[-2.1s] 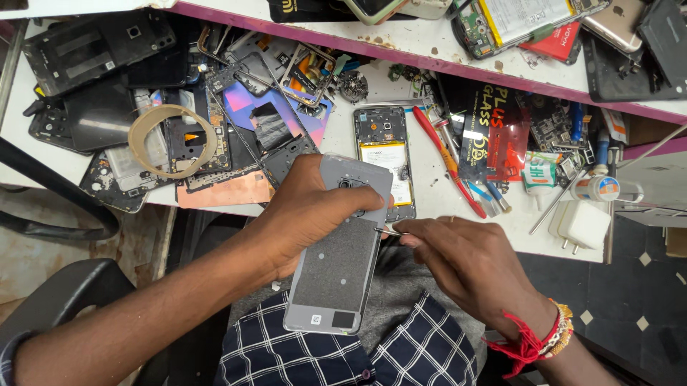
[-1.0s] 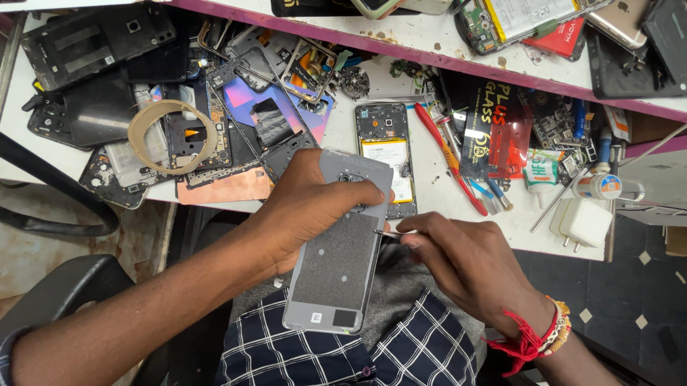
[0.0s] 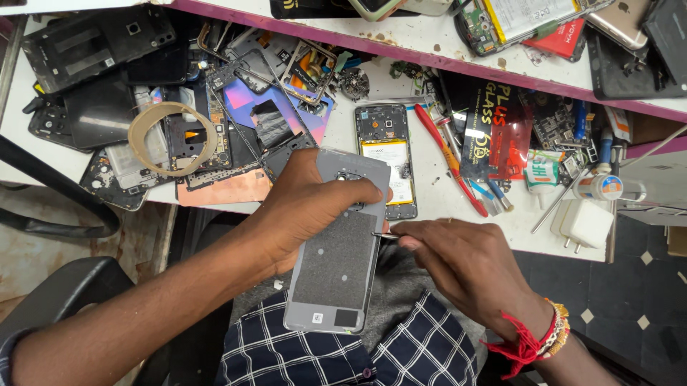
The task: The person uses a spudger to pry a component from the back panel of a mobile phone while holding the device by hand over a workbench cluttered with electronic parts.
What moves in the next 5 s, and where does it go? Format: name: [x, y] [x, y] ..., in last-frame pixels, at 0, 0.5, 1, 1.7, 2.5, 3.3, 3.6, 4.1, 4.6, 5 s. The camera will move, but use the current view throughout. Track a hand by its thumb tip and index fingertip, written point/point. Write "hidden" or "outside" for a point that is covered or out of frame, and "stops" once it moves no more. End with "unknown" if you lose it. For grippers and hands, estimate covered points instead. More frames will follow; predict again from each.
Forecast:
grey phone back panel: [338, 240] [338, 238] [339, 237] [338, 234] [336, 234] [335, 231] [335, 232] [357, 199] [360, 188] [359, 188]
thin metal spudger: [393, 237] [392, 237] [393, 237] [403, 245] [386, 238] [397, 247] [385, 244] [409, 223] [408, 208] [422, 214]
left hand: [376, 194]/[382, 185] [376, 191]/[381, 185] [377, 189]/[382, 185] [376, 190]/[381, 186] [374, 188]/[377, 180] [376, 186]/[377, 177] [376, 185]/[377, 180] [376, 178]/[372, 163] [386, 189]/[391, 175] [382, 188]/[388, 174]
right hand: [405, 248]/[397, 230] [406, 248]/[397, 229] [406, 251]/[394, 229] [397, 259]/[395, 239] [402, 251]/[394, 234] [396, 262]/[395, 242] [399, 260]/[389, 238] [410, 238]/[406, 218] [420, 220]/[419, 206] [418, 227]/[427, 207]

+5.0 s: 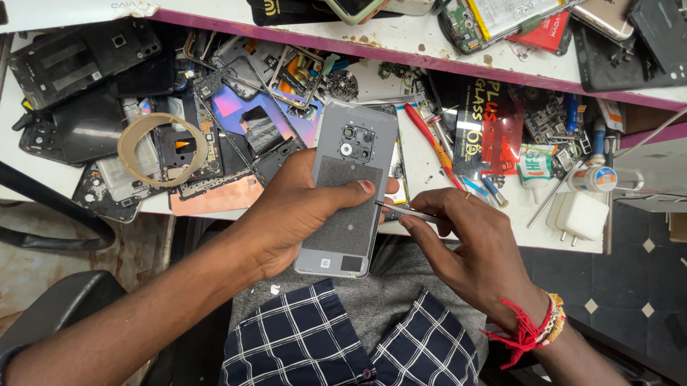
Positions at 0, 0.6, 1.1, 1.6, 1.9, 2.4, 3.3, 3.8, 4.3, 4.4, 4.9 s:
grey phone back panel: [347, 190] [344, 191] [346, 193] [346, 193] [346, 193] [346, 194] [346, 195] [345, 195] [344, 194] [344, 188] [333, 173]
thin metal spudger: [411, 213] [399, 210] [395, 216] [393, 219] [403, 227] [397, 224] [388, 224] [388, 225] [386, 221] [395, 220] [393, 213]
left hand: [369, 189]/[375, 175] [367, 189]/[377, 175] [368, 194]/[368, 181] [371, 193]/[369, 176] [371, 195]/[376, 182] [373, 195]/[375, 183] [373, 193]/[381, 180] [372, 193]/[382, 182] [368, 194]/[377, 181] [368, 187]/[380, 172] [357, 171]/[369, 151]
right hand: [408, 226]/[416, 206] [415, 219]/[413, 207] [414, 228]/[409, 214] [409, 232]/[408, 218] [401, 246]/[400, 223] [400, 241]/[400, 217] [403, 239]/[398, 221] [401, 236]/[398, 222] [399, 236]/[396, 224] [402, 232]/[398, 213] [411, 225]/[403, 200]

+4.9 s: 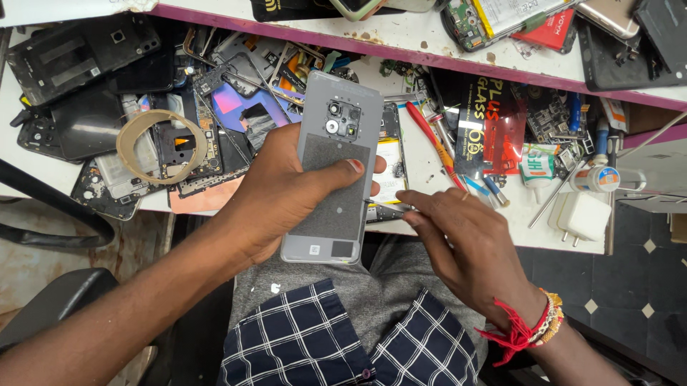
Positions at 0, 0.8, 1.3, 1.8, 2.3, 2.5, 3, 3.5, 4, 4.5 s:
grey phone back panel: [333, 168] [329, 180] [328, 183] [331, 184] [332, 189] stops
thin metal spudger: [393, 209] [399, 230] [388, 225] [384, 226] [382, 226] [383, 232] [379, 232] [381, 223] [378, 228] [384, 237]
left hand: [357, 166]/[370, 146] [356, 176]/[367, 155] [355, 175]/[371, 160] [358, 179]/[373, 168] stops
right hand: [411, 221]/[403, 196] [396, 244]/[400, 224] [399, 240]/[405, 220] [402, 241]/[398, 225] [402, 236]/[395, 219] [396, 241]/[398, 226] [398, 243]/[391, 230] [394, 237]/[388, 217] [390, 239]/[386, 223] [387, 251]/[388, 236]

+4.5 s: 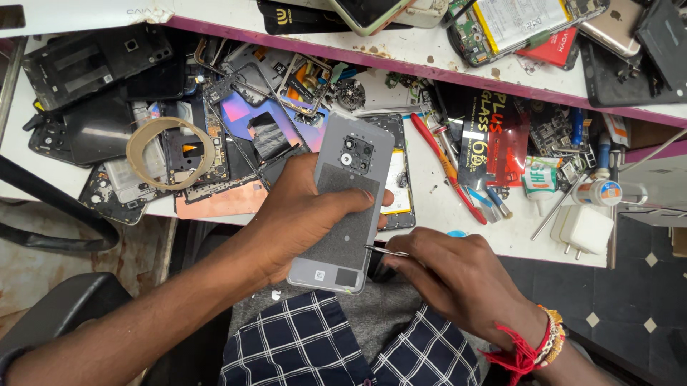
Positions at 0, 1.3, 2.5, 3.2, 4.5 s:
right hand: [392, 266]/[393, 251] [392, 267]/[390, 251] [393, 264]/[387, 251] [393, 266]/[391, 252] [392, 281]/[390, 263]

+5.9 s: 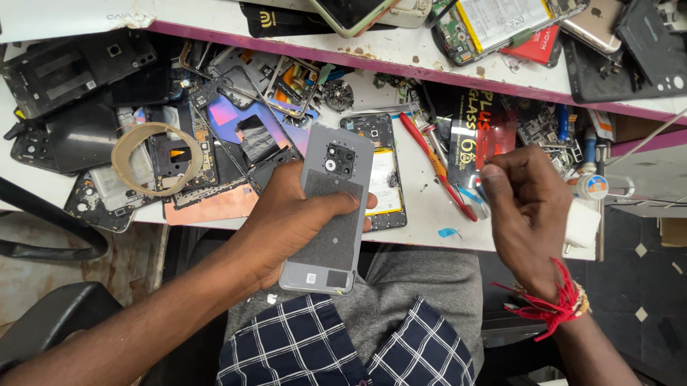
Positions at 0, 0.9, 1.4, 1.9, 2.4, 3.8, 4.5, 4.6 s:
thin metal spudger: [484, 177] [458, 181] [443, 183] hidden hidden [432, 204] [431, 198] [431, 197]
left hand: [354, 200]/[362, 190] [354, 203]/[361, 189] [357, 207]/[369, 199] [358, 210]/[368, 202] [360, 208]/[371, 204] [358, 211]/[370, 205] [356, 211]/[366, 203] [355, 211]/[365, 201]
right hand: [487, 170]/[491, 173] [464, 174]/[465, 179] [438, 191]/[439, 187] [429, 193]/[435, 194] [429, 199]/[425, 191] [415, 213]/[426, 187] [434, 199]/[435, 197] [434, 199]/[435, 195]

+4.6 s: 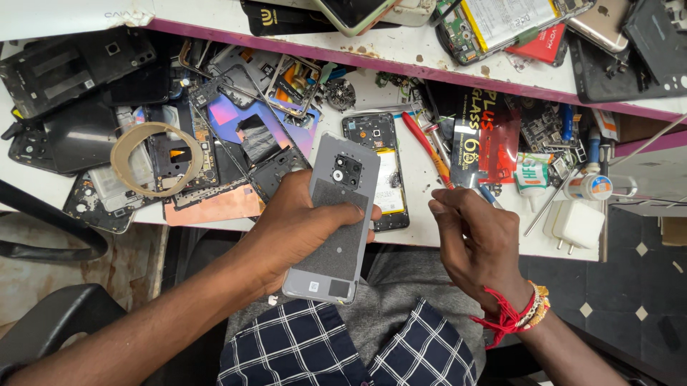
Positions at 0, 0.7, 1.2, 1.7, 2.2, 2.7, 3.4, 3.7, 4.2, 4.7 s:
grey phone back panel: [332, 219] [334, 223] [333, 221] [332, 221] [332, 221] [333, 223] [335, 225] [332, 222] [336, 202] [343, 200]
thin metal spudger: [433, 199] [433, 193] [444, 186] hidden hidden hidden [451, 183] [445, 198] [431, 230] [409, 221]
left hand: [358, 213]/[367, 203] [362, 218]/[371, 208] [360, 217]/[369, 209] [361, 217]/[372, 206] [361, 216]/[369, 204] [364, 217]/[374, 211] [362, 219]/[368, 208] [358, 215]/[365, 202] [356, 198]/[362, 179] [361, 206]/[365, 185]
right hand: [436, 202]/[437, 198] [433, 197]/[441, 193] [445, 199]/[447, 193] [422, 202]/[426, 181] [441, 195]/[446, 194] [435, 203]/[434, 196] [446, 187]/[446, 177] [478, 168]/[474, 158] [417, 235]/[413, 216] [409, 233]/[406, 225]

